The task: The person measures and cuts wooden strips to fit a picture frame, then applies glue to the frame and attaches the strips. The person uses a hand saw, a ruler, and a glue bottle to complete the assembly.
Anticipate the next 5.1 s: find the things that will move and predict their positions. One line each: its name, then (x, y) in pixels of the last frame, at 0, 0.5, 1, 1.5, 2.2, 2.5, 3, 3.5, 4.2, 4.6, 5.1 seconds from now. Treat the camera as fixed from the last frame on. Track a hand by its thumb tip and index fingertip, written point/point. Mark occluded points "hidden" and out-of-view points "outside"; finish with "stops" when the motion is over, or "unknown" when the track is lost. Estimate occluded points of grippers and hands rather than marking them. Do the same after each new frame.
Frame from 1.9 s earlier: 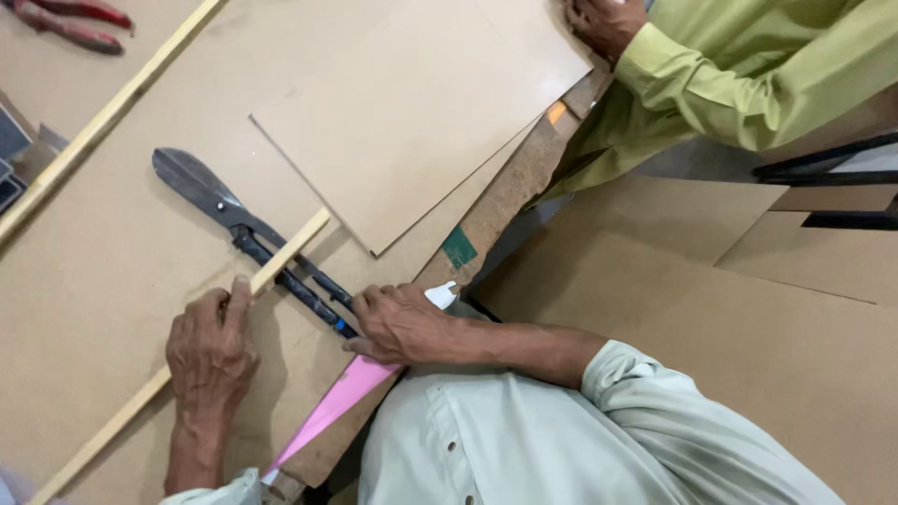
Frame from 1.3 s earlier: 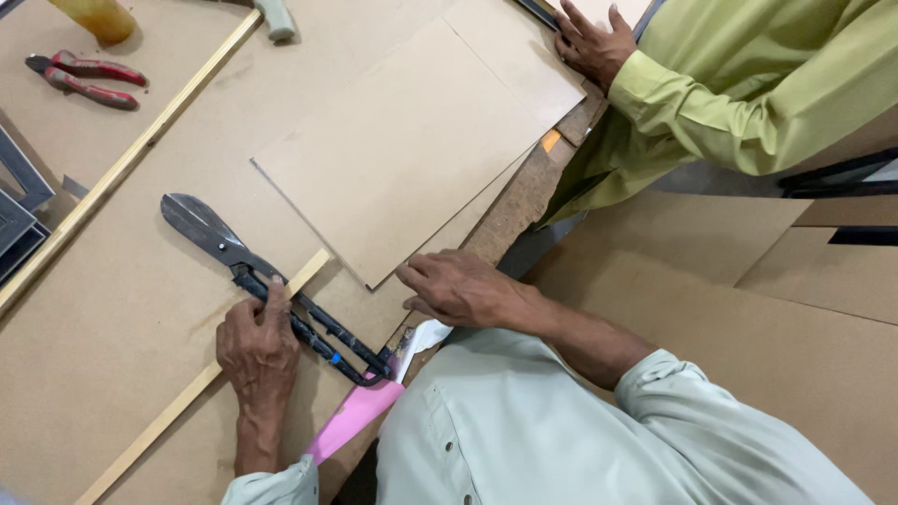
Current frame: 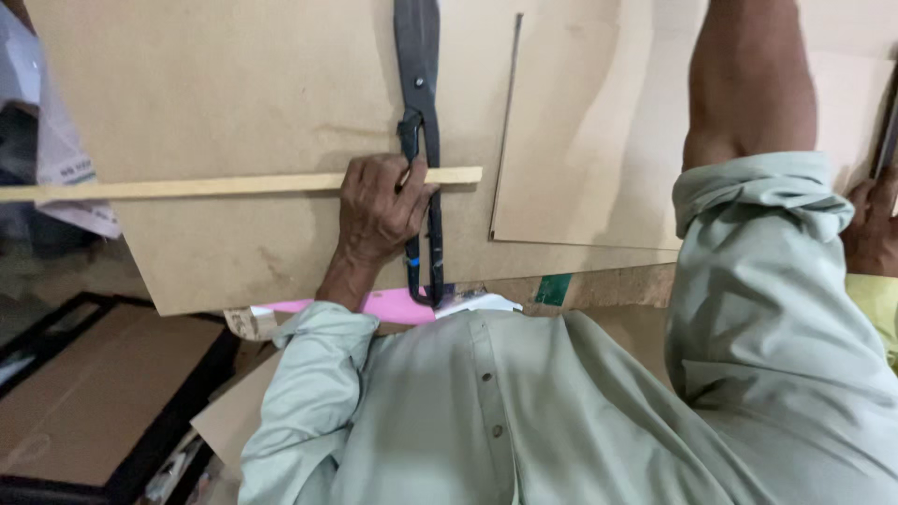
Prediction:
long wooden strip: (239, 184) (250, 202) (263, 201) (264, 200) (255, 193) (253, 192) (248, 188) (248, 181) (255, 189) (217, 197) (140, 220)
hand saw with pale handle: outside (562, 124) (516, 260) (477, 256) (473, 254) (473, 270) (477, 261) (465, 340) (465, 333) (534, 389) (584, 179)
left hand: (432, 186)/(421, 162) (442, 204)/(433, 194) (441, 199)/(473, 193) (425, 189)/(473, 186) (440, 197)/(468, 188) (443, 196)/(465, 186) (441, 192)/(461, 186) (442, 189)/(461, 184) (445, 195)/(458, 189) (447, 215)/(459, 209) (458, 264)/(434, 262)

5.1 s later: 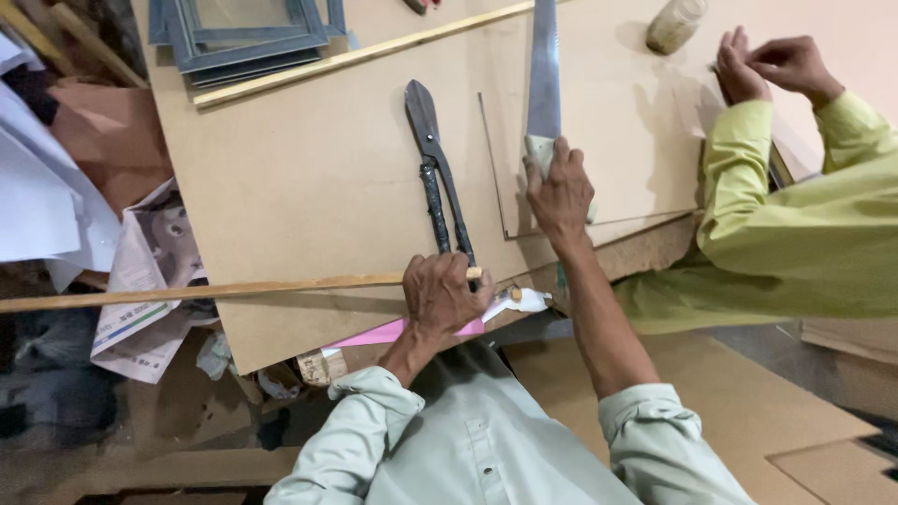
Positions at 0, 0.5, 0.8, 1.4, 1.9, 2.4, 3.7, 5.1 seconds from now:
long wooden strip: (239, 289) (274, 305) (307, 310) (227, 273) (415, 164) (438, 89) (405, 147) (427, 111)
hand saw with pale handle: (543, 95) (521, 38) (406, 8) stops
large black metal shears: (436, 171) (436, 171) (425, 178) (463, 126) (387, 60) stops
grey-blue picture frame with glass: (246, 14) (246, 14) (246, 14) (246, 14) (246, 14) (246, 14) (322, 213) (341, 253)
left hand: (484, 274)/(465, 279) (495, 276)/(490, 277) (524, 293)/(522, 276) (521, 304)/(550, 277) (506, 322)/(500, 316) (203, 98)/(197, 89) (203, 216)/(217, 198) (271, 296)/(247, 294)
right hand: (530, 158)/(560, 134) (461, 85)/(468, 55) (420, 231)/(440, 181) (484, 161)/(492, 132) (391, 99)/(344, 141) outside (440, 100)/(395, 106) (409, 124)/(380, 122)

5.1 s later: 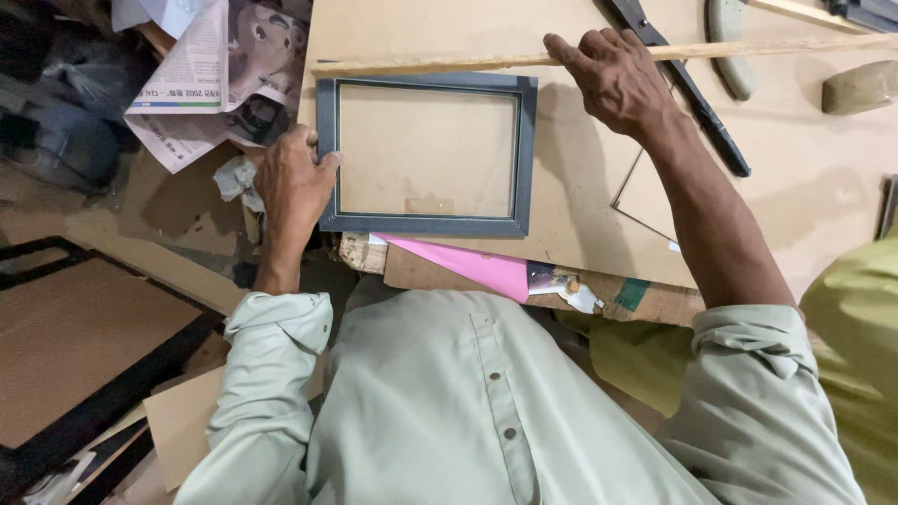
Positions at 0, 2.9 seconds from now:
long wooden strip: (603, 56) (613, 249)
grey-blue picture frame with glass: (425, 153) (456, 130)
right hand: (575, 59)/(548, 39) (575, 194)/(582, 196)

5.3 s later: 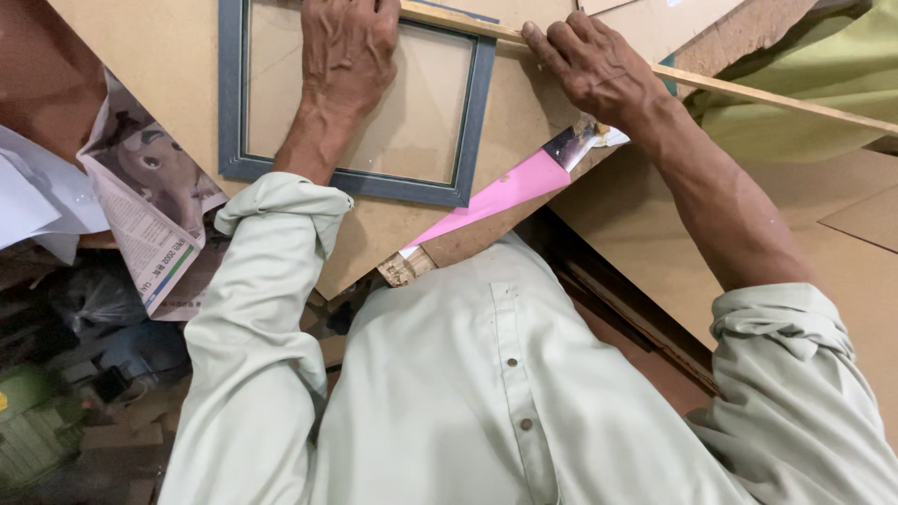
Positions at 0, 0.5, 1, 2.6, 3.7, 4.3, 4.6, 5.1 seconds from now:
long wooden strip: (617, 62) (622, 64) (622, 64) (630, 143) (594, 195) (637, 205) (638, 213) (632, 209)
hand saw with pale handle: hidden hidden hidden (707, 24) (483, 228) (490, 190) (497, 175) (491, 255)
right hand: (564, 64)/(530, 24) (567, 64)/(530, 21) (570, 66)/(530, 23) outside (463, 320)/(487, 313) (462, 301)/(480, 297) (459, 299)/(475, 294) (467, 336)/(484, 329)

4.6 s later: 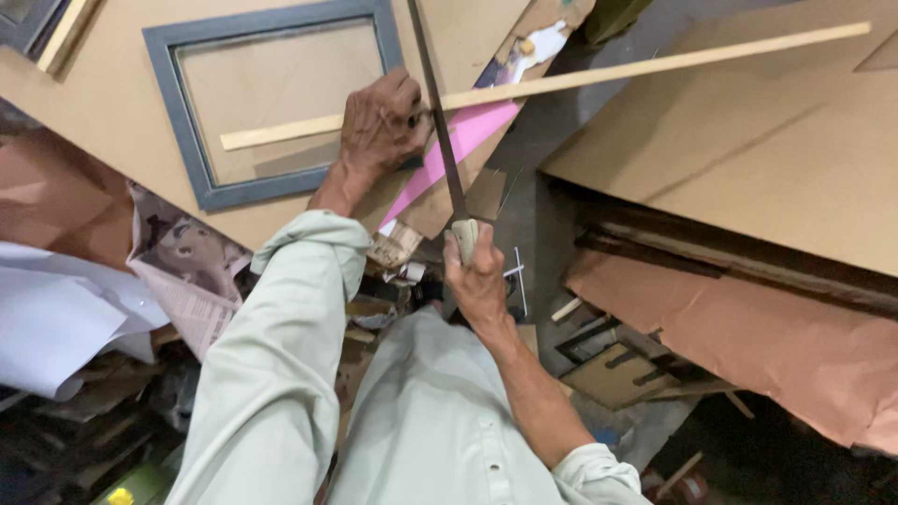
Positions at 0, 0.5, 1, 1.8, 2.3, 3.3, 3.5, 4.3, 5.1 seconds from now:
long wooden strip: (550, 83) (541, 81) (545, 80) (625, 101) (486, 245) (486, 245) (486, 245) (486, 245) (528, 202)
hand saw with pale handle: (443, 133) (466, 209) (453, 137) (471, 185) (492, 144) (484, 93) (509, 64) hidden (498, 100)
short wooden strip: hidden hidden hidden (335, 131) (342, 120) (364, 142) (391, 161) hidden (429, 337)
left hand: (425, 111)/(412, 101) (427, 100)/(415, 100) (426, 110)/(417, 97) (437, 96)/(422, 95) (431, 99)/(428, 81) (471, 126)/(468, 118) (495, 145)/(493, 125) (303, 382)/(266, 420) (434, 347)/(435, 322)
right hand: (455, 266)/(468, 256) (471, 297)/(485, 284) (466, 267)/(480, 259) (475, 302)/(487, 296) (496, 272)/(511, 262) (490, 195)/(509, 177) (505, 174)/(522, 163) (578, 140)/(587, 139) (534, 248)/(540, 237)

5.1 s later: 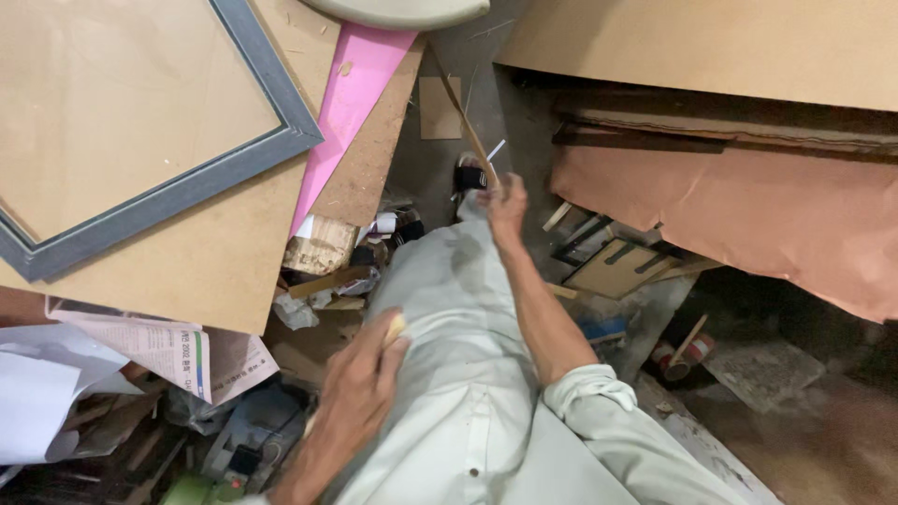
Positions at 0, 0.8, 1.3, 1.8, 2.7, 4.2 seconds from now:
long wooden strip: (470, 129) (670, 271) (462, 85) outside outside (14, 226)
hand saw with pale handle: (393, 10) (393, 10) (393, 10) outside outside (372, 125)
short wooden strip: (390, 331) (556, 181) (540, 100) outside hidden hidden
left hand: (399, 342)/(394, 310) (590, 119)/(582, 108) (626, 102)/(582, 40) outside outside (270, 81)/(287, 43)
right hand: (496, 174)/(501, 158) outside/(816, 495) (634, 286)/(646, 237) (345, 38)/outside (568, 79)/(594, 47) (412, 248)/(424, 231)

